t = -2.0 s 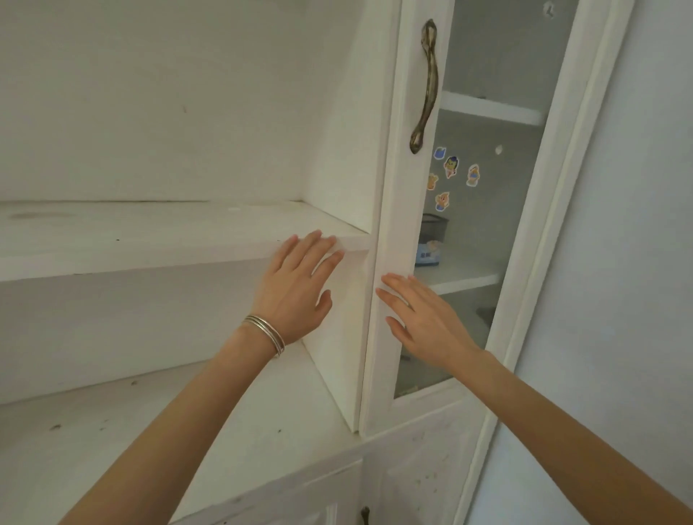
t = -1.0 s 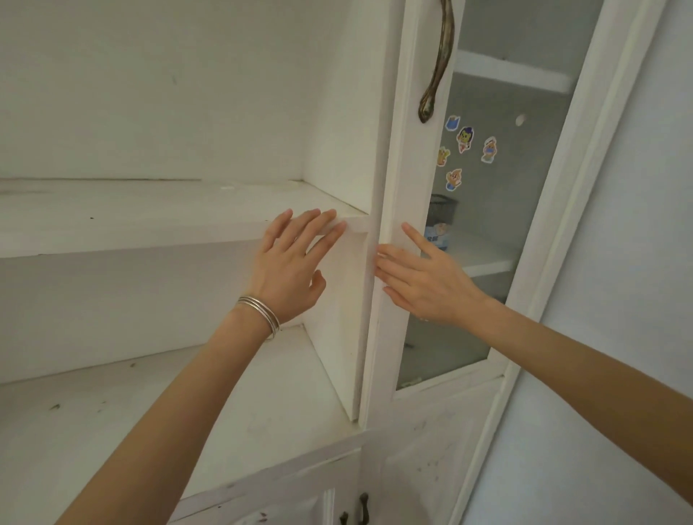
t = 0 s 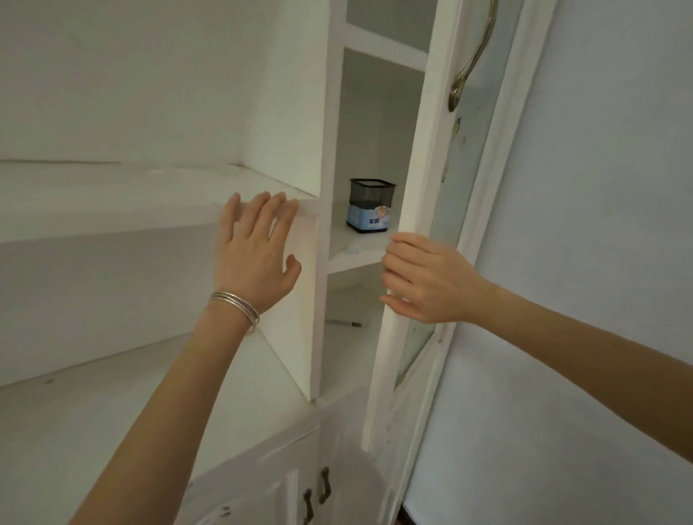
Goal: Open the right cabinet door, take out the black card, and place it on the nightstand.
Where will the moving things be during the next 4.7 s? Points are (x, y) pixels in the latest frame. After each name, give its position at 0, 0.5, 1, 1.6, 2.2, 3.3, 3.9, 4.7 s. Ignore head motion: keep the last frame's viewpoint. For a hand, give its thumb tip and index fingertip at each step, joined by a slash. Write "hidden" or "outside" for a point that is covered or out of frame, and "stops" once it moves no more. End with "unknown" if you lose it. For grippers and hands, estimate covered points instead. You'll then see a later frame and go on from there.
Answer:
white glass-panel cabinet door: (449, 173) (528, 162) (585, 174) (609, 174) (616, 136) (616, 136) (616, 136) hidden
black card booklet: hidden (428, 53) (428, 53) (428, 53) (428, 53) (428, 53) (445, 53) (304, 378)
left hand: (287, 254)/(284, 205) (346, 297)/(353, 252) (368, 304)/(364, 253) (402, 302)/(395, 260) (380, 283)/(381, 238) (379, 100)/(396, 47) (372, 109)/(386, 63) (251, 428)/(208, 404)
right hand: (378, 287)/(394, 273) (475, 309)/(494, 302) (576, 310)/(593, 317) (674, 319)/(687, 297) (513, 285)/(510, 265) (420, 71)/(421, 28) (464, 65)/(459, 55) (317, 354)/(312, 353)

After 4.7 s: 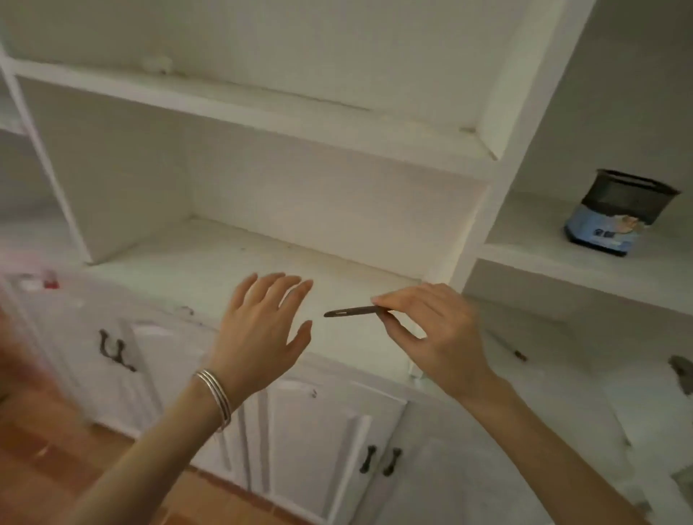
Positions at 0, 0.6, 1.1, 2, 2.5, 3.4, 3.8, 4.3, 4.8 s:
black card booklet: (357, 311) outside hidden hidden hidden hidden hidden hidden hidden
left hand: (309, 320)/(302, 288) outside unknown
right hand: (382, 301)/(378, 298) outside unknown

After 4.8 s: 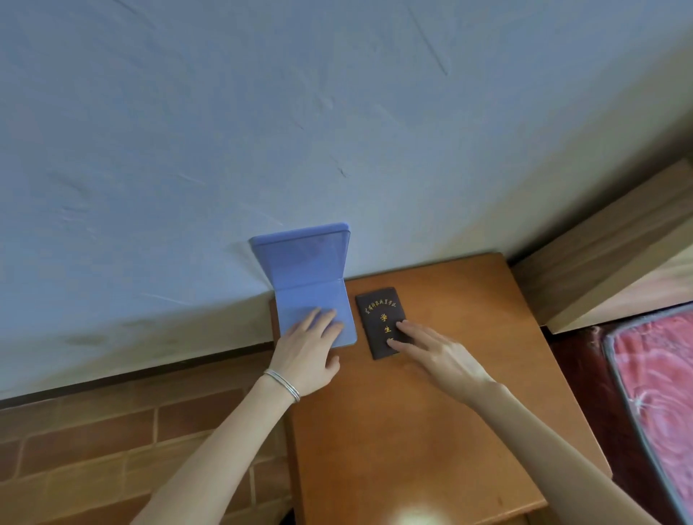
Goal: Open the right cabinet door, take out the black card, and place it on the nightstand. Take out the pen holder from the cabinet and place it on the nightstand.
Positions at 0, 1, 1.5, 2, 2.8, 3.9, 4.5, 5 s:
black card booklet: (383, 322) (387, 296) hidden hidden hidden hidden hidden hidden
left hand: (335, 356)/(340, 325) (372, 322)/(374, 288) unknown
right hand: (413, 372)/(396, 345) (426, 307)/(415, 273) unknown

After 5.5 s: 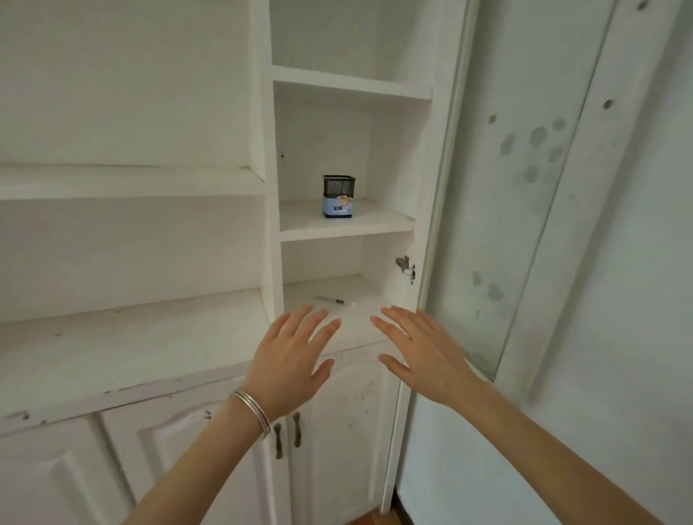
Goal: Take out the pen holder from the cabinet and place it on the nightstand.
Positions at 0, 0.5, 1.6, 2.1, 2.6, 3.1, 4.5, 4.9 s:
black mesh pen holder with blue label: (338, 197) (338, 197) (351, 190) (357, 214) (262, 335) hidden hidden hidden
left hand: (331, 358)/(330, 326) (330, 250)/(331, 233) (329, 229)/(322, 229) (317, 249)/(314, 244) (213, 393)/(195, 387) unknown
right hand: (380, 352)/(376, 320) (359, 244)/(358, 219) (360, 185)/(356, 178) (369, 213)/(365, 202) (273, 321)/(262, 312) unknown

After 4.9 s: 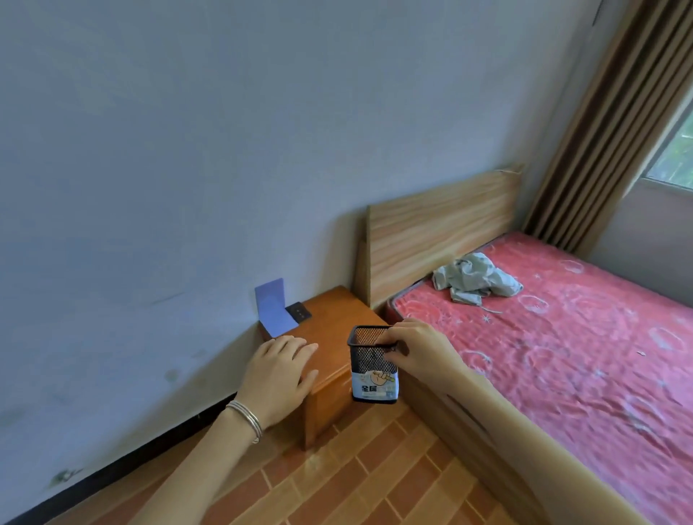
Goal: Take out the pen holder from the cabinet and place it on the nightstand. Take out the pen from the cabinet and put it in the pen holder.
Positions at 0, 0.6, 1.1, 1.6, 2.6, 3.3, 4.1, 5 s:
black mesh pen holder with blue label: (374, 365) (341, 280) (325, 274) (315, 294) (311, 287) (311, 287) hidden hidden
left hand: (314, 369)/(311, 355) (312, 293)/(306, 296) (309, 298)/(301, 292) (304, 315)/(300, 308) (307, 276)/(305, 273) (453, 259)/(465, 254) unknown
right hand: (385, 352)/(376, 342) (348, 273)/(342, 269) (333, 272)/(329, 270) (326, 296)/(322, 293) (328, 260)/(323, 250) (476, 273)/(488, 261) unknown

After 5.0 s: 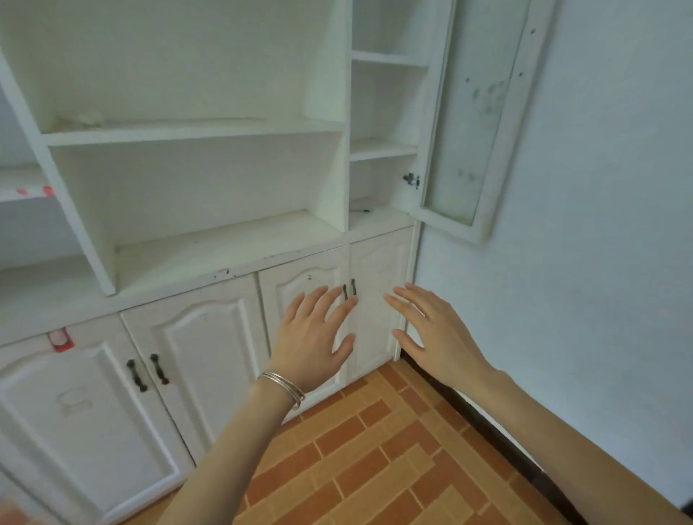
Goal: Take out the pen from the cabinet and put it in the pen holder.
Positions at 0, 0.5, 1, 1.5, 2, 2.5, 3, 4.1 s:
clear pen with black band: (362, 210) (362, 210) (362, 210) (362, 210) (362, 210) (361, 210) (372, 206) outside
left hand: (352, 334)/(348, 304) (386, 242)/(379, 229) (384, 236)/(380, 227) (378, 213)/(374, 210) (370, 221)/(364, 222) (365, 226)/(358, 228) (363, 233)/(354, 234) outside
right hand: (395, 328)/(388, 295) (421, 237)/(415, 224) (409, 225)/(403, 214) (392, 205)/(388, 196) (378, 205)/(373, 199) (369, 213)/(366, 212) (375, 205)/(373, 203) outside

